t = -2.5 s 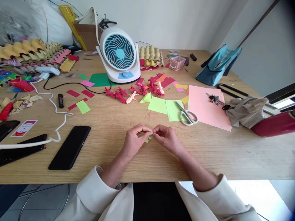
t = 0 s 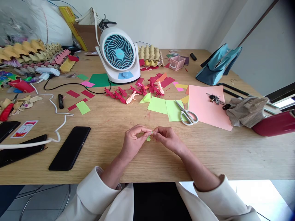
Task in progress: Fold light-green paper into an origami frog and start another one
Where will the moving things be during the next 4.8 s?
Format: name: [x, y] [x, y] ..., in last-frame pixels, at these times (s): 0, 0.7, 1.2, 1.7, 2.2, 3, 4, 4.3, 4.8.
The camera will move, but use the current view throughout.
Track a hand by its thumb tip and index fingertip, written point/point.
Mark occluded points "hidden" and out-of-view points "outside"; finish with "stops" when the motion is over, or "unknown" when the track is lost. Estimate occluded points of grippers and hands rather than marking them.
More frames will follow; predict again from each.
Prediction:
right hand: [152, 133]/[153, 138] [153, 130]/[154, 136] [153, 131]/[154, 139] [154, 132]/[156, 135] [154, 132]/[156, 136] [154, 132]/[158, 137] [153, 132]/[154, 134] [154, 132]/[153, 135] [149, 137]/[148, 135]

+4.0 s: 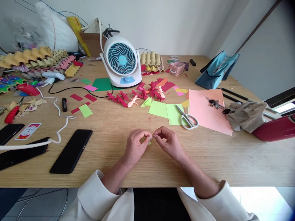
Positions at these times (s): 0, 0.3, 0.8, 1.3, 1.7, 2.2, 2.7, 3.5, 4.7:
light-green origami frog: [149, 142] [147, 140] [150, 138] [151, 139] [149, 136] [152, 135] [150, 130] [152, 133] [141, 114]
left hand: [152, 136]/[151, 139] [150, 135]/[150, 139] [150, 133]/[150, 135] [150, 134]/[150, 138] [146, 129]/[148, 133] [152, 136]/[149, 139] [147, 133]/[146, 135] [147, 138]/[147, 136] [139, 131]/[140, 130]
right hand: [154, 135]/[155, 138] [155, 135]/[154, 139] [150, 140]/[149, 138] [151, 142]/[150, 143] [151, 140]/[151, 136] [154, 133]/[156, 127] [154, 134]/[154, 134] [160, 132]/[158, 133] [161, 131]/[159, 133]

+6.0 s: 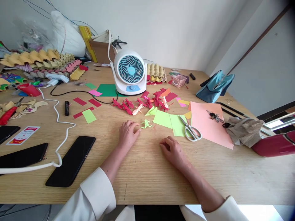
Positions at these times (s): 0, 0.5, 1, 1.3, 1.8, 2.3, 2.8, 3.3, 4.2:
folded light-green paper triangle: [152, 111] [152, 111] [159, 121] [160, 129] [157, 133] stops
left hand: [139, 130]/[139, 126] [140, 130]/[141, 127] [144, 128]/[143, 126] [143, 125]/[144, 123] [157, 137]/[157, 137] [157, 137]/[156, 130] [156, 136]/[153, 140] [153, 131]/[153, 140] [156, 137]/[152, 140]
right hand: [163, 145]/[162, 147] [155, 112]/[157, 109] [163, 120]/[166, 125] [164, 129]/[167, 134] [162, 136]/[164, 139] [159, 137]/[161, 140] [159, 137]/[164, 140] [159, 136]/[165, 141] [157, 138]/[160, 143]

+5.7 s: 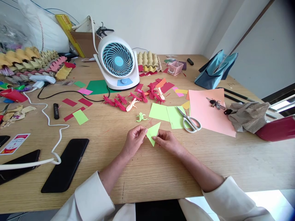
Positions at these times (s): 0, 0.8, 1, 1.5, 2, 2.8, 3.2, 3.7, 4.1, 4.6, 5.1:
folded light-green paper triangle: [153, 132] [152, 137] [151, 135] [145, 131] [134, 125] [124, 121] [138, 129] [191, 117] [222, 115] [217, 103] [222, 105]
left hand: [148, 129]/[145, 136] [147, 129]/[144, 137] [146, 128]/[143, 136] [140, 124]/[138, 132] [130, 119]/[129, 123] [120, 115]/[120, 117] [136, 122]/[136, 125] [135, 122]/[135, 124] [136, 122]/[135, 125] [136, 123]/[135, 125] [135, 124]/[134, 127]
right hand: [151, 137]/[156, 141] [152, 138]/[154, 139] [157, 131]/[158, 137] [160, 128]/[160, 136] [156, 135]/[156, 140] [156, 121]/[154, 118] [146, 125]/[148, 127] [201, 116]/[201, 119] [231, 117]/[232, 120] [229, 100]/[226, 101] [233, 97]/[229, 94]

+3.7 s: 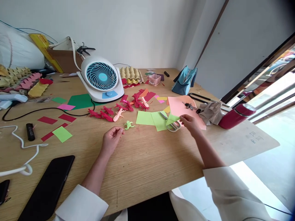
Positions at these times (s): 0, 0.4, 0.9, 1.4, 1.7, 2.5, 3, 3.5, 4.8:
folded light-green paper triangle: [172, 119] [195, 115] [190, 105] [195, 107] stops
crumpled grey-beige cloth: [211, 113] [211, 113] [211, 113] [211, 113] [213, 113] [209, 117] [209, 117] [211, 121] [211, 121]
left hand: [123, 130]/[123, 132] [124, 131]/[124, 133] [125, 131]/[124, 134] [124, 133]/[122, 135] [124, 132]/[123, 135] [125, 132]/[124, 135] [125, 131]/[125, 134] [122, 130]/[122, 132] [144, 112]/[140, 114]
right hand: [179, 117]/[179, 119] [200, 115]/[202, 117] [197, 102]/[196, 103] [200, 100]/[198, 98] [204, 104]/[207, 102] [209, 116]/[208, 113] [200, 117]/[201, 115] [145, 126]/[144, 127] [165, 127]/[165, 124]

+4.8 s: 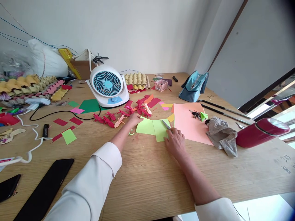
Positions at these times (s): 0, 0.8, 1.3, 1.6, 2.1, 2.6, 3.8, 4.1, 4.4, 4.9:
light-green square paper sheet: [146, 126] [132, 129] [134, 138] [134, 145] [135, 145] [135, 146] [127, 138] [126, 137] [129, 137] [125, 142]
left hand: [146, 119]/[141, 121] [122, 126]/[124, 121] [124, 139]/[126, 138] [131, 144]/[132, 140] [127, 140]/[127, 148] [132, 144]/[133, 144] [123, 138]/[125, 137] [123, 137]/[124, 137] [125, 139]/[126, 137] [117, 137]/[117, 134]
right hand: [166, 138]/[166, 134] [152, 138]/[149, 135] [136, 143]/[137, 143] [137, 146]/[141, 148] [141, 141]/[146, 149] [138, 144]/[142, 148] [148, 137]/[146, 131] [140, 149]/[133, 141] [142, 147]/[136, 142] [136, 153]/[132, 151]

